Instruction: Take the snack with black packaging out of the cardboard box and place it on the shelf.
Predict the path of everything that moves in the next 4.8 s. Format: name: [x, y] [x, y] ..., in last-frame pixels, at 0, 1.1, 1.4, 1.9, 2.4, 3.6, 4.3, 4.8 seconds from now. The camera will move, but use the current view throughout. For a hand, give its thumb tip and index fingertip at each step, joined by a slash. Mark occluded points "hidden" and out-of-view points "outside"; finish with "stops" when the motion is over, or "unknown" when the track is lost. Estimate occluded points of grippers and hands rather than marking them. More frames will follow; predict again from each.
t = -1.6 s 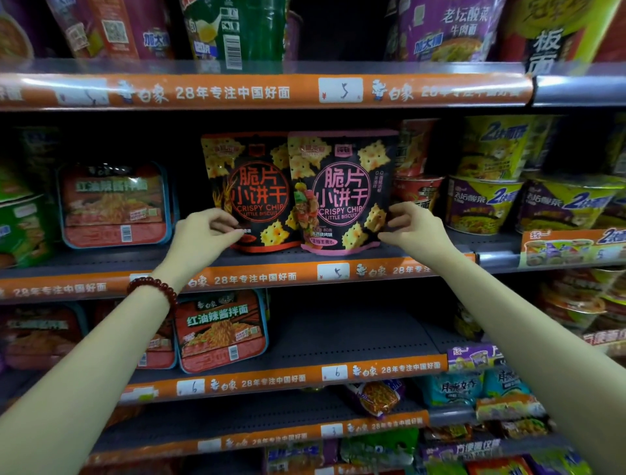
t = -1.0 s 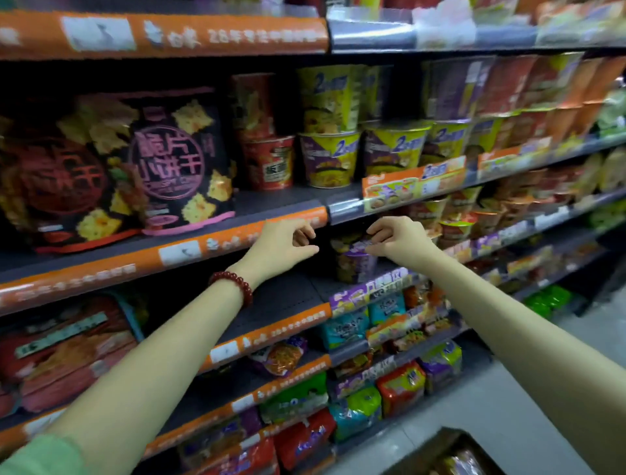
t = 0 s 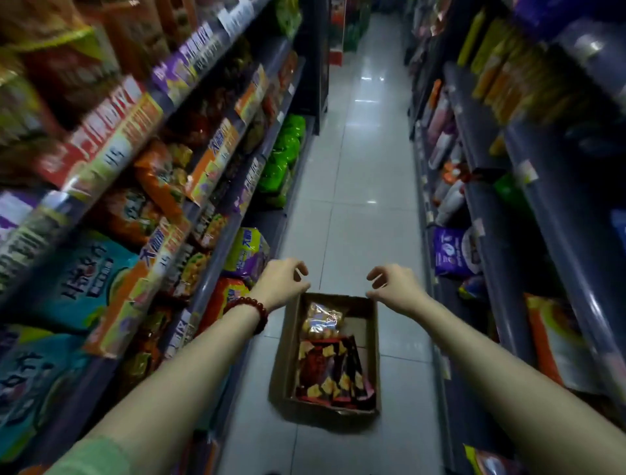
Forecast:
black and red biscuit bag: [316, 370] [319, 374] [321, 374] [319, 374] [319, 373] [324, 364] [284, 319] [164, 280]
black and pink biscuit bag: [363, 382] [363, 382] [360, 379] [360, 382] [361, 381] [361, 355] [350, 318] [254, 254]
left hand: [309, 283]/[306, 275] [319, 346]/[318, 343] [317, 351]/[314, 344] [317, 365]/[309, 351] [319, 364]/[307, 354] [321, 365]/[310, 346] [285, 319]/[269, 313] [179, 270]/[159, 266]
right hand: [365, 294]/[368, 280] [347, 345]/[350, 338] [352, 349]/[355, 342] [351, 358]/[358, 343] [354, 355]/[357, 348] [372, 350]/[371, 352] [375, 304]/[373, 306] [261, 236]/[294, 209]

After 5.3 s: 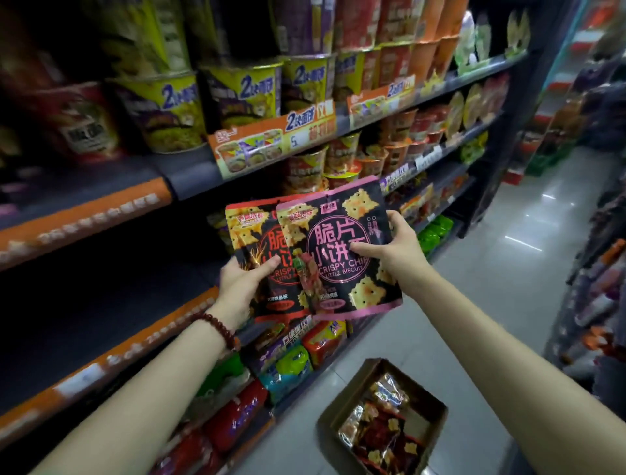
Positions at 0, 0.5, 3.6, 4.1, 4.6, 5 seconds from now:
black and red biscuit bag: [268, 260] [84, 252] outside outside outside outside
black and pink biscuit bag: [338, 250] [219, 217] outside outside outside outside
left hand: [281, 257]/[264, 250] [109, 252]/[90, 238] outside outside outside outside
right hand: [349, 246]/[366, 221] [225, 211]/[236, 176] outside outside outside outside

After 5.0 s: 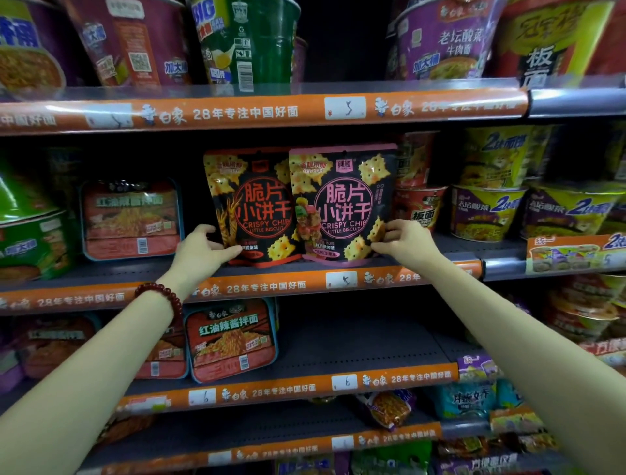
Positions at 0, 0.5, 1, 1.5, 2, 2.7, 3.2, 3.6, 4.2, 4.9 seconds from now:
left hand: [243, 244]/[216, 226] [345, 271]/[337, 255] [582, 368]/[568, 353] outside outside outside outside outside outside outside
right hand: [369, 243]/[382, 227] [431, 275]/[436, 259] outside outside outside outside outside outside outside outside

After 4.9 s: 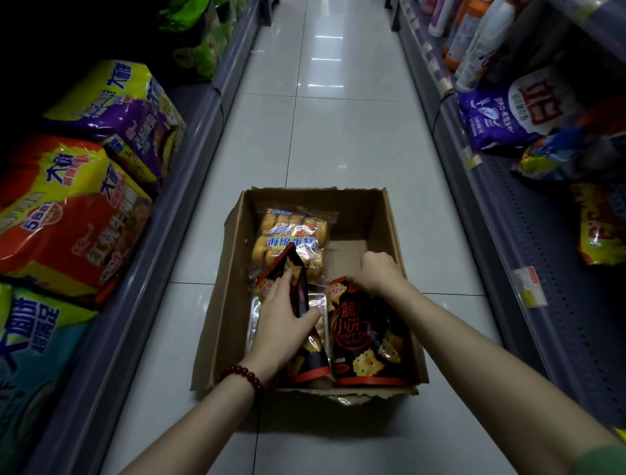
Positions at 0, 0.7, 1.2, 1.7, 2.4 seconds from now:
black and red biscuit bag: [295, 315] [292, 316] [279, 321] [212, 256] hidden
black and red biscuit bag: [365, 333] [355, 326] [355, 327] [412, 225] hidden
left hand: [320, 304]/[290, 264] [312, 305]/[286, 266] [299, 313]/[264, 264] [242, 260]/[225, 249] unknown
right hand: [348, 274]/[363, 274] [345, 281]/[360, 258] [350, 323]/[354, 296] [391, 246]/[403, 220] unknown

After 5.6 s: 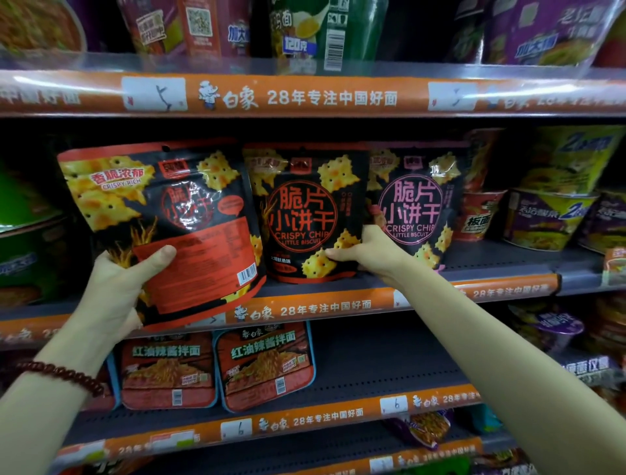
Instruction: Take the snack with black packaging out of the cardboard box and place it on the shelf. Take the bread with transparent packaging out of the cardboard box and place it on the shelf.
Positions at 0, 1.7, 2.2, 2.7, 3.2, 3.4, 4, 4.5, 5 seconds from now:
black and red biscuit bag: hidden [279, 205] [279, 211] [271, 215] [272, 214] [270, 215] [254, 211] stops
right hand: [325, 254]/[327, 241] [400, 280]/[436, 223] [402, 279]/[430, 224] [406, 278]/[434, 221] [407, 281]/[427, 236] [410, 280]/[422, 240] [503, 294]/[504, 271] outside outside

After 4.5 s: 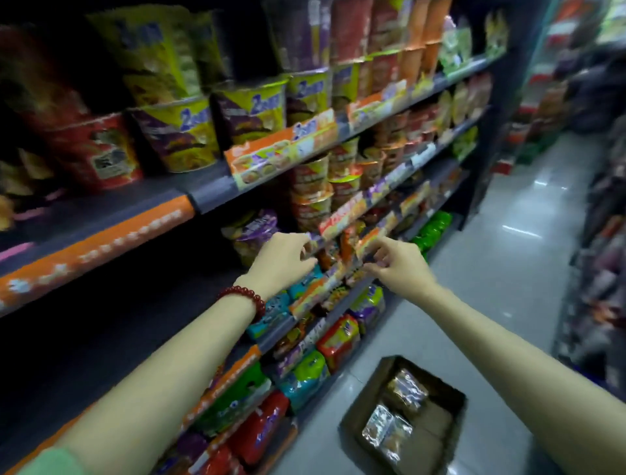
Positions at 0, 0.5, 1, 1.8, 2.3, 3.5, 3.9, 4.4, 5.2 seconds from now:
bread in narrow transparent pack: [378, 425] [378, 425] [378, 425] [381, 427] [388, 427] [357, 319] [303, 299] [133, 349] [47, 389]
bread in narrow transparent pack: [396, 438] [396, 438] [396, 438] [398, 438] [402, 438] [392, 319] [345, 291] [176, 318] [98, 354]
left hand: [314, 255]/[307, 254] [403, 334]/[398, 330] [388, 409]/[386, 407] [386, 429]/[382, 413] [388, 430]/[389, 413] [353, 322]/[350, 300] [302, 302]/[291, 276] [127, 354]/[121, 342] [81, 420]/[24, 383]
right hand: [363, 262]/[367, 249] [450, 360]/[458, 355] [416, 429]/[423, 427] [396, 439]/[407, 433] [405, 438]/[414, 432] [392, 314]/[400, 300] [345, 286]/[354, 270] [174, 319]/[184, 301] [107, 397]/[119, 316]

